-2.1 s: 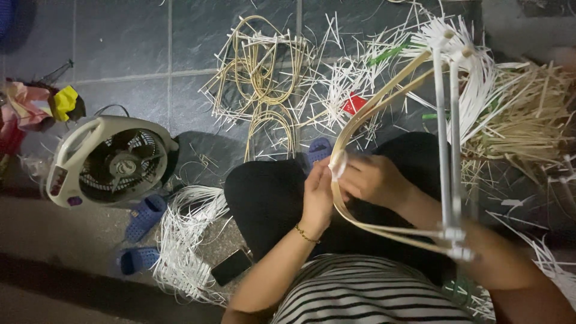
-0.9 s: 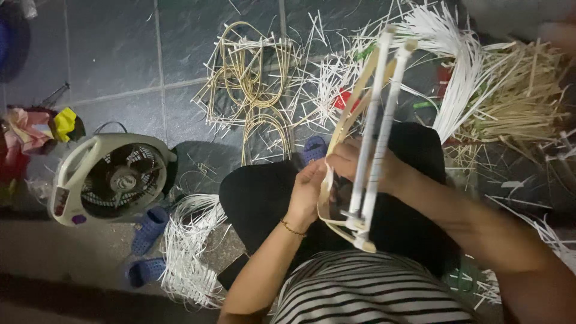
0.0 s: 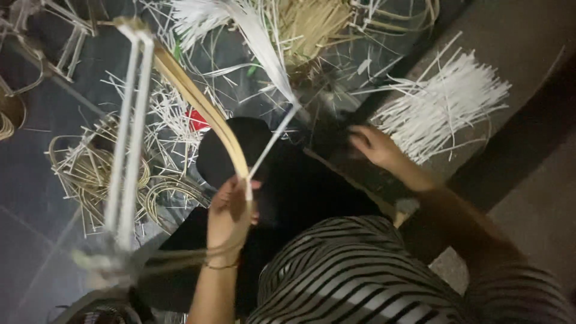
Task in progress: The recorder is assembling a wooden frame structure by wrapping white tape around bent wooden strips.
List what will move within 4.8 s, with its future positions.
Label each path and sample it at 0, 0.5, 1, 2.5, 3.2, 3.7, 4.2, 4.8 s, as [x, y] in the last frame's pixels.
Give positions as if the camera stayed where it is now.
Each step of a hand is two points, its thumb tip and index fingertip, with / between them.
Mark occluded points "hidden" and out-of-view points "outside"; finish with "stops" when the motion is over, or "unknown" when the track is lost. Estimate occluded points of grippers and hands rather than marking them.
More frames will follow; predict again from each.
bent wooden frame with white crossbars: [176, 153] [200, 140] [174, 127] [191, 218] [200, 252] [196, 256] [193, 259] [200, 255]
white tape strip: [272, 144] [290, 138] [276, 123] hidden hidden hidden hidden hidden
green-handled scissors: [373, 188] [382, 181] [321, 173] hidden hidden hidden hidden [317, 244]
white tape strip: hidden hidden hidden [234, 124] [216, 262] [255, 285] [258, 283] [145, 230]
left hand: [241, 186]/[251, 181] [253, 175]/[257, 158] [261, 167]/[253, 144] [165, 262]/[172, 254] [186, 261]/[197, 260] [202, 269]/[188, 256] [198, 269]/[181, 258] [204, 273]/[183, 267]
right hand: [353, 139]/[354, 128] [387, 176]/[382, 161] [319, 195]/[320, 162] [244, 134]/[236, 129] [227, 264]/[220, 264] [208, 259]/[199, 267] [208, 259]/[197, 267] [179, 250]/[191, 241]

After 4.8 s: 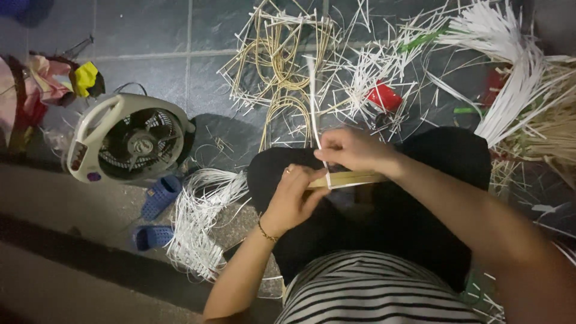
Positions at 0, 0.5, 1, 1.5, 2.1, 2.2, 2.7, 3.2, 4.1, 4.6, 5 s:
bent wooden frame with white crossbars: [342, 179] [336, 176] [326, 179] [329, 174] [337, 181] [336, 183] [326, 177] [341, 179] [342, 179] [340, 156] [350, 145]
white tape strip: [315, 117] [329, 210] [334, 200] [358, 157] [322, 143] [323, 182] [347, 184] [324, 158] [325, 155] [316, 144] [334, 162]
left hand: [327, 192]/[323, 172] [320, 185]/[321, 182] [319, 168]/[322, 172] [325, 180]/[328, 169] [323, 192]/[325, 175] [322, 193]/[326, 177] [322, 187]/[325, 174] [325, 194]/[329, 176] [318, 189]/[330, 172] [297, 148]/[305, 146] [316, 157]/[330, 159]
right hand: [317, 156]/[326, 159] [337, 178]/[339, 179] [333, 180]/[326, 167] [335, 185]/[339, 184] [330, 168]/[334, 174] [339, 159]/[347, 164] [333, 190]/[331, 184] [329, 164]/[335, 170] [322, 166]/[337, 169] [399, 110]/[404, 106] [348, 173]/[342, 172]

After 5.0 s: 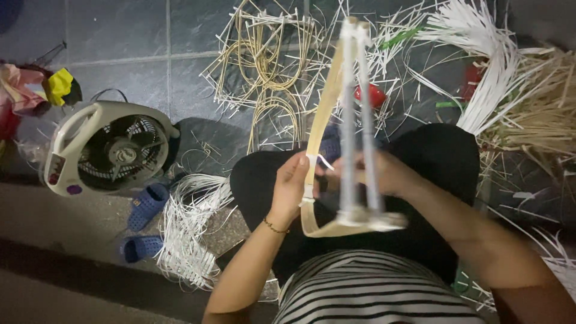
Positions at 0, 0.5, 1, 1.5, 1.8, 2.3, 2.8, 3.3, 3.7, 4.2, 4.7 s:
bent wooden frame with white crossbars: [337, 144] [376, 143] [356, 135] [328, 130] [323, 132] [315, 121] [310, 120] [344, 121] [312, 121] stops
left hand: [304, 157]/[318, 158] [315, 157]/[328, 163] [320, 157]/[333, 159] [323, 161]/[329, 159] [319, 160]/[327, 163] [313, 154]/[321, 159] [313, 154]/[325, 153] [318, 153]/[327, 151] [319, 162]/[325, 150] [320, 149]/[330, 156] [321, 153]/[330, 155]
right hand: [336, 171]/[331, 171] [331, 151]/[332, 150] [326, 157]/[332, 147] [332, 151]/[328, 144] [332, 158]/[331, 150] [330, 176]/[325, 166] [333, 176]/[329, 167] [327, 172]/[326, 163] [331, 147]/[333, 139] [335, 147]/[336, 140] [344, 155]/[341, 150]

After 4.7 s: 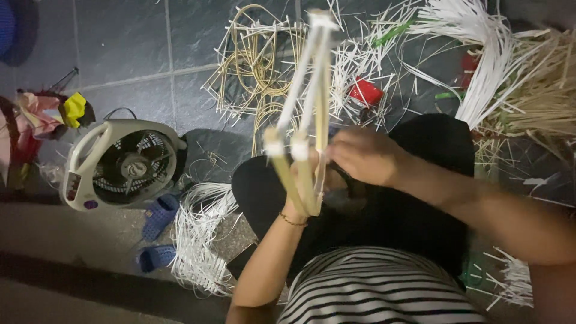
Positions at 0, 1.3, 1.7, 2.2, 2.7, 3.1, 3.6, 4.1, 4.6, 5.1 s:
bent wooden frame with white crossbars: [306, 126] [335, 143] [318, 141] [232, 79] [232, 105] [186, 100] [239, 92] [274, 127] [274, 141] [331, 129]
white tape strip: [322, 160] hidden hidden [222, 133] [188, 151] [174, 114] [242, 91] [294, 117] hidden hidden
pair of blue slippers: hidden hidden hidden [392, 152] [392, 152] [328, 91] [357, 93] [228, 35] [161, 89] [161, 89]
left hand: [314, 157]/[323, 158] [319, 155]/[328, 151] [332, 170]/[338, 165] [210, 138]/[249, 141] [214, 153]/[227, 159] [201, 118]/[207, 122] [244, 108]/[241, 116] [285, 138]/[285, 146] [296, 130]/[298, 111] [316, 134]/[311, 126]
right hand: [334, 158]/[330, 153] [338, 181]/[337, 179] [350, 198]/[350, 194] [539, 160]/[531, 147] [469, 132]/[462, 126] [319, 116]/[326, 117] [349, 95]/[357, 91] [201, 27]/[201, 5] [400, 122]/[414, 113] [562, 240]/[572, 240]

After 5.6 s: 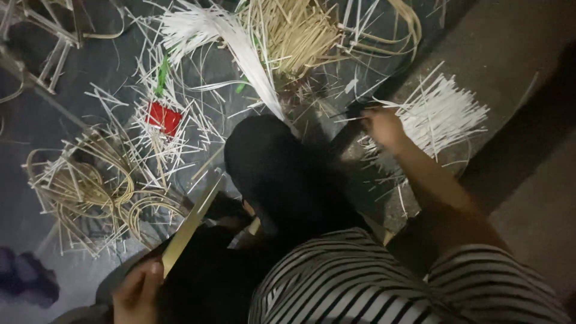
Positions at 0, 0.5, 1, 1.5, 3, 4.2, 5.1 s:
bent wooden frame with white crossbars: [192, 223] [210, 238] [214, 234] [216, 240] [228, 241] [231, 238] [215, 254]
left hand: [156, 267]/[159, 267] [166, 264]/[169, 266] [169, 265]/[174, 265] [165, 279]/[165, 277] [189, 265]/[195, 261] [185, 269]/[191, 270] [204, 277]/[200, 263]
right hand: [364, 118]/[366, 118] [321, 129]/[319, 123] [346, 106]/[345, 96] [418, 109]/[423, 118] [318, 78]/[321, 65] [455, 147]/[457, 151] [236, 270]/[235, 269]

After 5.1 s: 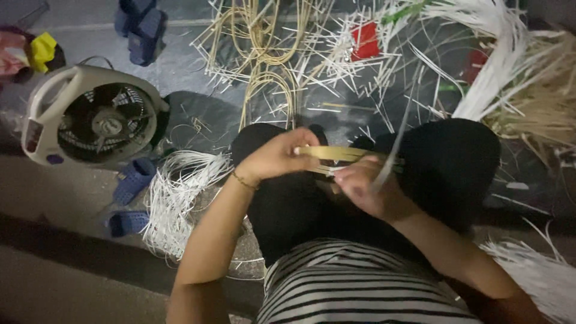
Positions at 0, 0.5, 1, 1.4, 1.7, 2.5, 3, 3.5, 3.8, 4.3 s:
bent wooden frame with white crossbars: [337, 157] [333, 159] [337, 161] [342, 165] [344, 158] [342, 165] [343, 160] [343, 168] [343, 166] [351, 162]
white tape strip: [394, 148] [338, 227] [334, 124] [337, 123] [322, 208] [332, 115] [332, 198] [331, 129] [334, 173] [334, 195]
left hand: [316, 164]/[317, 152] [314, 164]/[315, 149] [321, 169]/[323, 154] [323, 171]/[328, 154] [324, 165]/[329, 153] [327, 178]/[326, 156] [325, 170]/[329, 159] [326, 181]/[329, 161] [325, 177]/[331, 162] [329, 171]/[330, 161]
right hand: [341, 185]/[345, 183] [325, 179]/[325, 178] [324, 140]/[330, 134] [341, 148]/[345, 151] [325, 189]/[319, 186] [328, 129]/[334, 140] [343, 184]/[338, 182] [332, 135]/[340, 144] [343, 152]/[349, 154] [337, 198]/[329, 190]

